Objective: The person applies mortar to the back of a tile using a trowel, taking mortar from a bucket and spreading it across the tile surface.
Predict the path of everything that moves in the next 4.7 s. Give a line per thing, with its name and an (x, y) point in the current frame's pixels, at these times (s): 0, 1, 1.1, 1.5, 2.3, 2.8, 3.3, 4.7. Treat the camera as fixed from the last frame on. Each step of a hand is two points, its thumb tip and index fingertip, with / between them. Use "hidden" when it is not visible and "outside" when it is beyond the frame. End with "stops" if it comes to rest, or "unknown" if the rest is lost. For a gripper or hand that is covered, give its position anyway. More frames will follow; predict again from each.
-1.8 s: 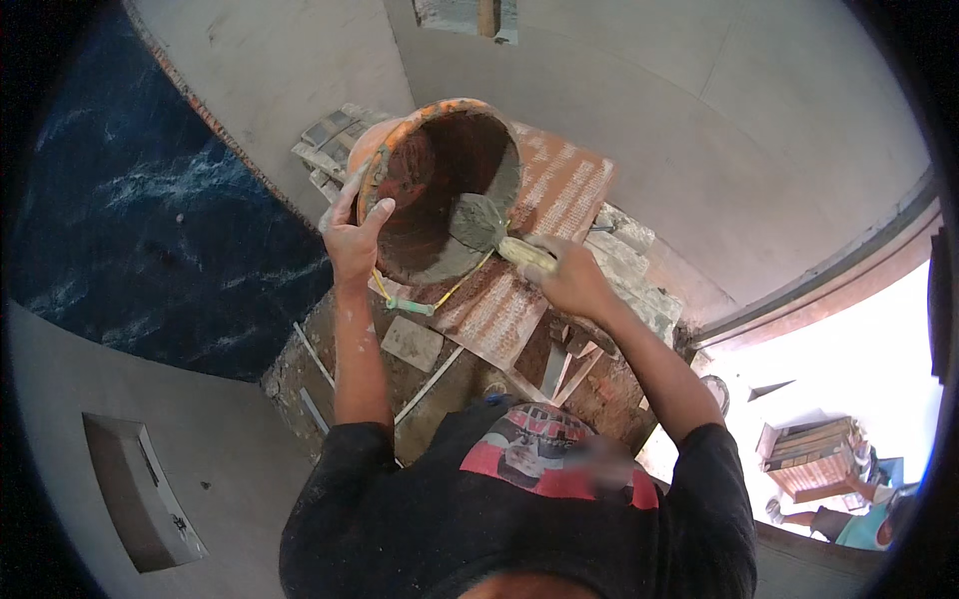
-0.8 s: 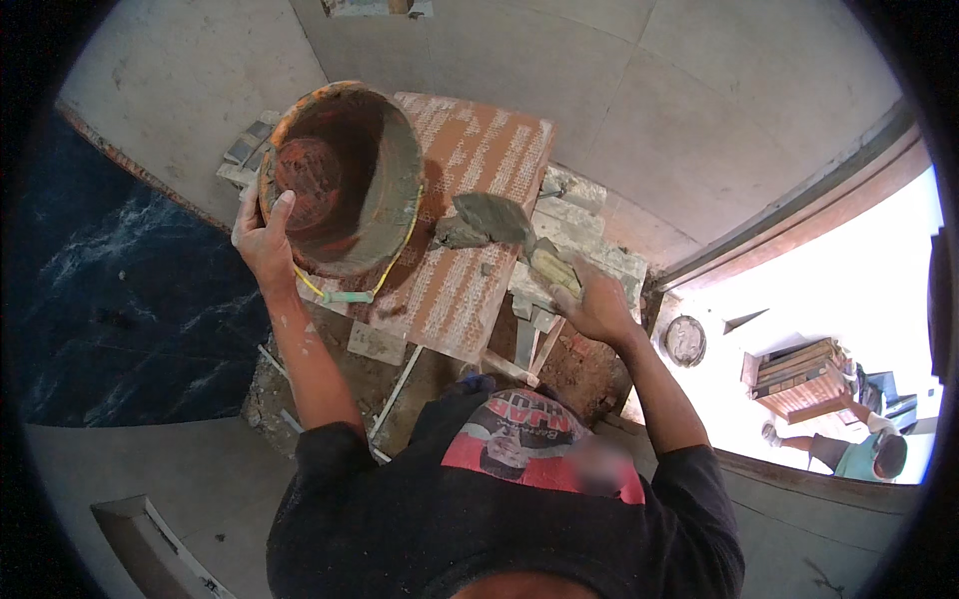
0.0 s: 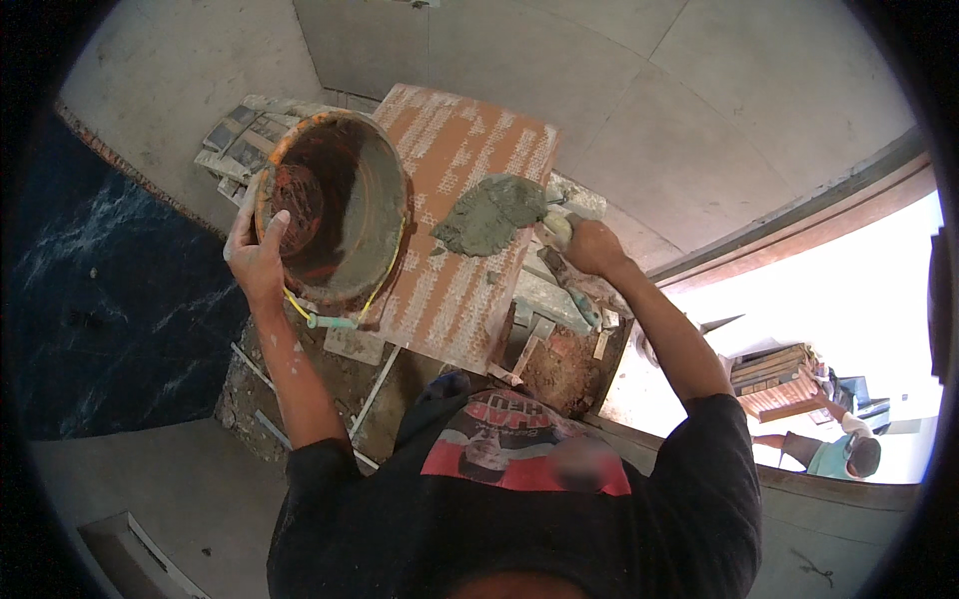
orange bucket with yellow handle: (331, 207) (344, 185) (357, 178) (504, 168) (693, 325) (701, 317) (704, 353) (686, 384)
trowel with pale wooden handle: (536, 211) (529, 355) (544, 369) (634, 405) (729, 388) (733, 370) (744, 373) (695, 419)
left hand: (283, 209)/(261, 187) (296, 180)/(277, 157) (316, 170)/(297, 146) (514, 147)/(478, 108) (714, 301)/(713, 284) (701, 295)/(696, 283) (681, 324)/(660, 319) (679, 338)/(667, 346)
right hand: (558, 238)/(571, 226) (554, 387)/(555, 366) (569, 400)/(568, 383) (653, 440)/(644, 435) (708, 407)/(706, 408) (718, 366)/(714, 365) (729, 366)/(728, 365) (682, 424)/(684, 427)

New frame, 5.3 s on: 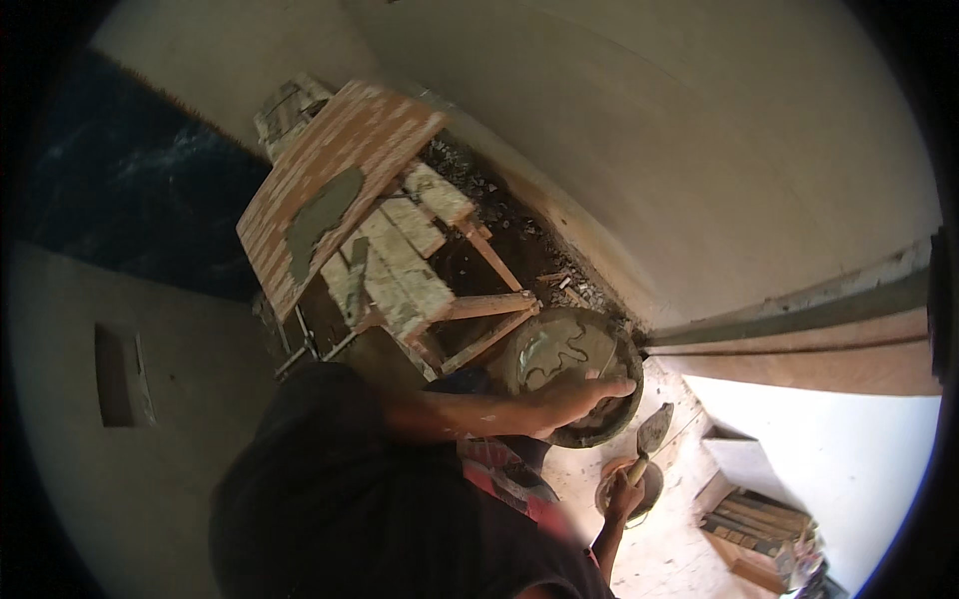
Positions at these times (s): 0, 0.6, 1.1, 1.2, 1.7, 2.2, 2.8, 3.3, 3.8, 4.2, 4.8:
trowel with pale wooden handle: (644, 455) (626, 302) (452, 261) (412, 265) (391, 236) (375, 241) (343, 237) (326, 196) (382, 209) (378, 189) (387, 217)
dark bucket full of mortar: (574, 377) (320, 304) (299, 267) (313, 268) (361, 238) (402, 239) (396, 236) (405, 234) (398, 237) (404, 234) (408, 237)
left hand: (636, 382)/(608, 398) (248, 177)/(305, 238) (251, 135)/(282, 177) (266, 124)/(292, 161) (308, 150)/(323, 157) (318, 199)/(320, 201) (314, 187)/(331, 197) (323, 181)/(338, 189) (324, 176)/(336, 191) (329, 174)/(342, 183) (331, 181)/(343, 191)
right hand: (624, 470)/(629, 473) (620, 360)/(615, 378) (453, 353)/(496, 324) (423, 338)/(459, 302) (398, 268)/(427, 244) (379, 259)/(406, 250) (365, 262)/(368, 226) (352, 184)/(347, 177) (395, 216)/(397, 212) (410, 206)/(403, 173) (409, 228)/(413, 218)

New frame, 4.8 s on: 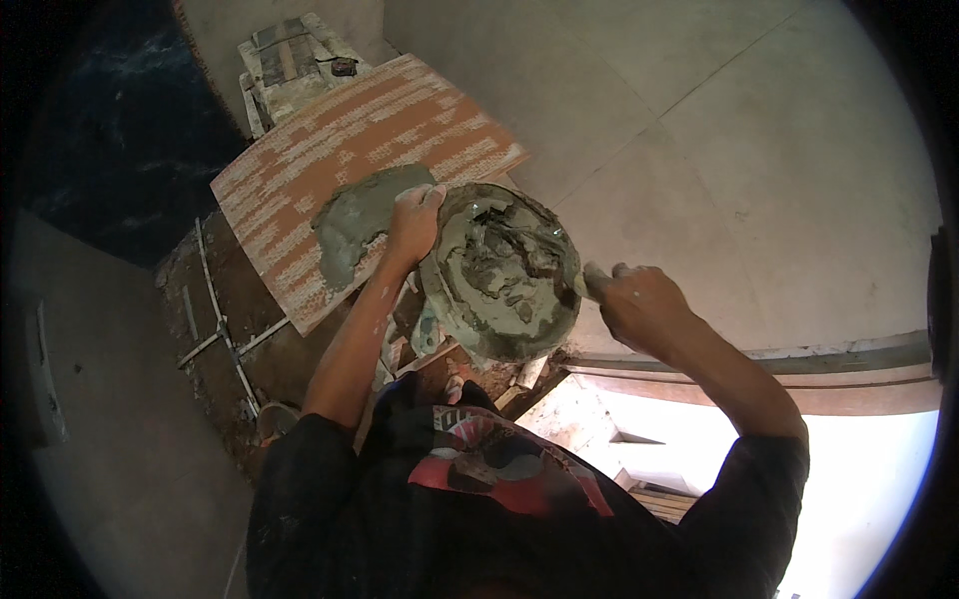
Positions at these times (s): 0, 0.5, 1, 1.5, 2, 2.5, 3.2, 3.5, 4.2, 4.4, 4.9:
trowel with pale wooden handle: (572, 277) (534, 308) (593, 262) (515, 298) (537, 274) (528, 235) (538, 233) (568, 175) (557, 253) (596, 258) (537, 237)
right hand: (611, 301)/(610, 292) (556, 336)/(563, 312) (632, 307)/(641, 277) (549, 312)/(560, 283) (578, 230)/(576, 241) (534, 198)/(533, 204) (561, 183)/(568, 196) (625, 102)/(622, 114) (599, 228)/(595, 232) (672, 240)/(660, 243) (564, 185)/(566, 176)

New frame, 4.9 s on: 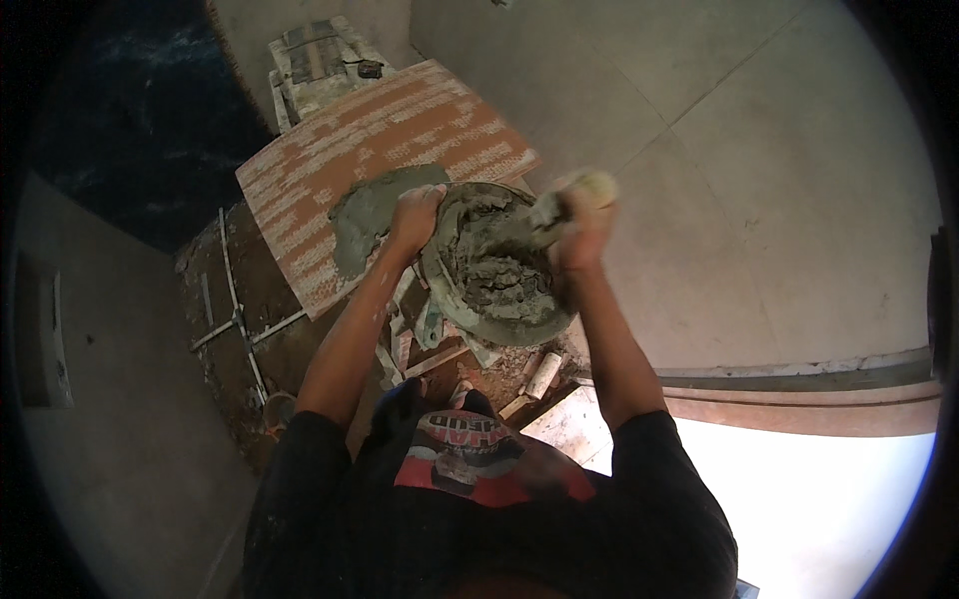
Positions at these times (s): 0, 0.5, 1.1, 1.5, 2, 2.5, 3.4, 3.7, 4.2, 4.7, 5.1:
trowel with pale wooden handle: (539, 234) (499, 212) (569, 255) (534, 226) (492, 215) (599, 238) (544, 161) (526, 218) (586, 276) (538, 228) (521, 225)
right hand: (567, 183)/(570, 176) (518, 167)/(516, 169) (618, 231)/(614, 239) (552, 171)/(550, 171) (506, 171)/(505, 169) (674, 205)/(662, 210) (593, 117)/(593, 122) (536, 180)/(537, 183) (642, 248)/(637, 251) (572, 171)/(573, 175) (544, 180)/(547, 183)

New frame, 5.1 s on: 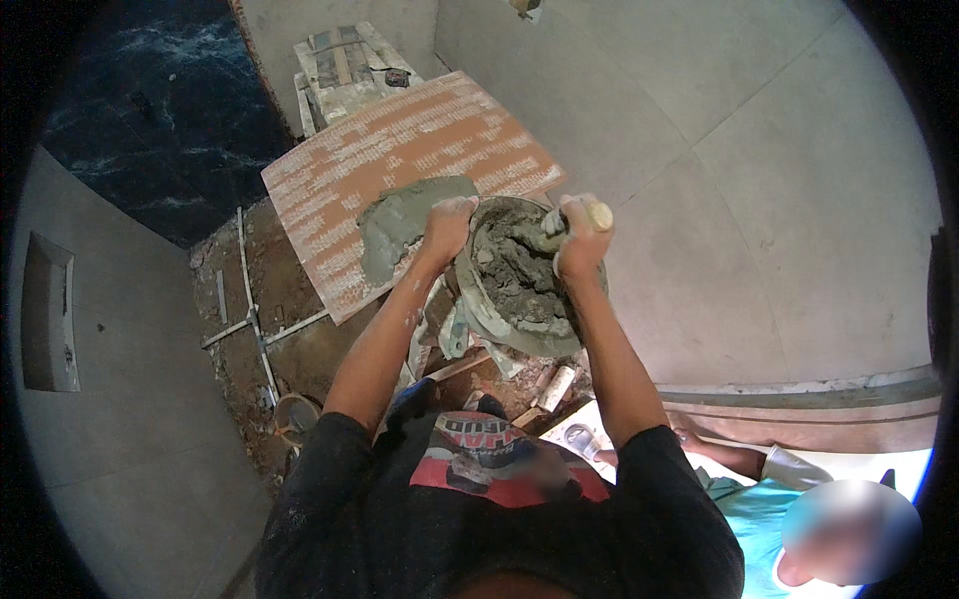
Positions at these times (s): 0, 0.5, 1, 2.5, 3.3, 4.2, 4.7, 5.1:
trowel with pale wooden handle: (551, 240) (563, 268) (562, 271) (562, 271) (613, 235) (568, 244) (605, 236) (588, 256)
small black tape measure: (397, 78) (397, 78) (397, 78) (549, 75) (748, 340) hidden hidden hidden
left hand: (476, 202)/(468, 209) (471, 200)/(468, 213) (402, 121)/(392, 129) (548, 97)/(552, 73) (743, 353)/(758, 280) (495, 191)/(485, 195) (496, 198)/(493, 204) (496, 201)/(494, 207)
right hand: (575, 197)/(577, 200) (580, 236)/(579, 243) (663, 285)/(659, 263) (585, 419)/(597, 423) (566, 273)/(594, 240) (570, 215)/(588, 220) (627, 196)/(641, 202) (615, 216)/(625, 223)

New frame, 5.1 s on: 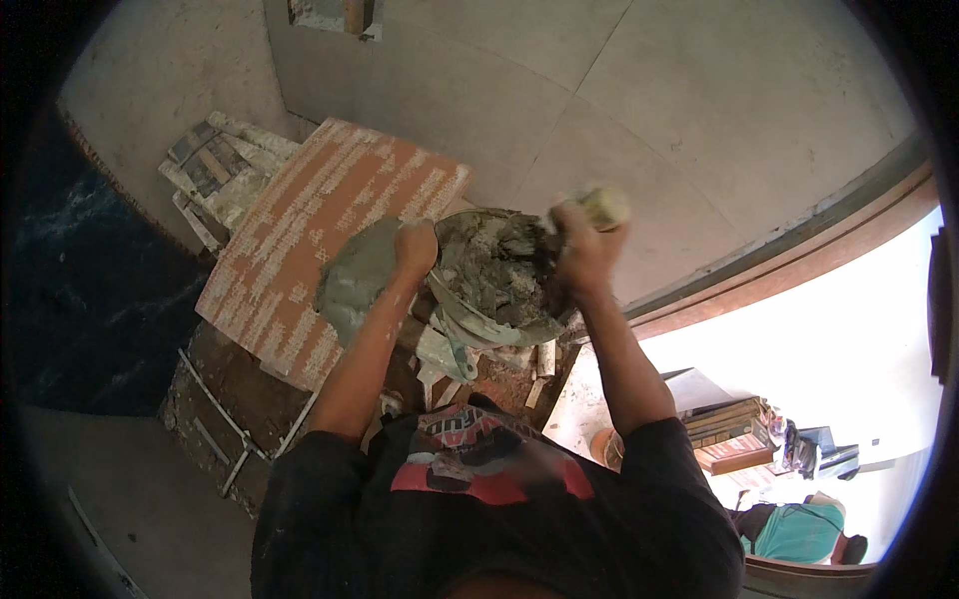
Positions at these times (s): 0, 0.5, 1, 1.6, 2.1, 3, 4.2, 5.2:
trowel with pale wooden handle: (560, 244) (536, 224) (608, 226) (555, 257) (550, 286) (546, 260) (525, 257) (587, 244)
left hand: (426, 227)/(426, 232) (425, 229)/(424, 233) (432, 223)/(433, 234) (436, 227)/(434, 234) (439, 228)/(433, 238) (437, 225)/(434, 237) (445, 225)/(440, 231) (447, 231)/(443, 228)
right hand: (558, 197)/(567, 198) (521, 200)/(529, 201) (615, 198)/(626, 197) (544, 220)/(552, 223) (545, 258)/(552, 261) (556, 244)/(557, 235) (528, 228)/(536, 226) (615, 224)/(609, 220)

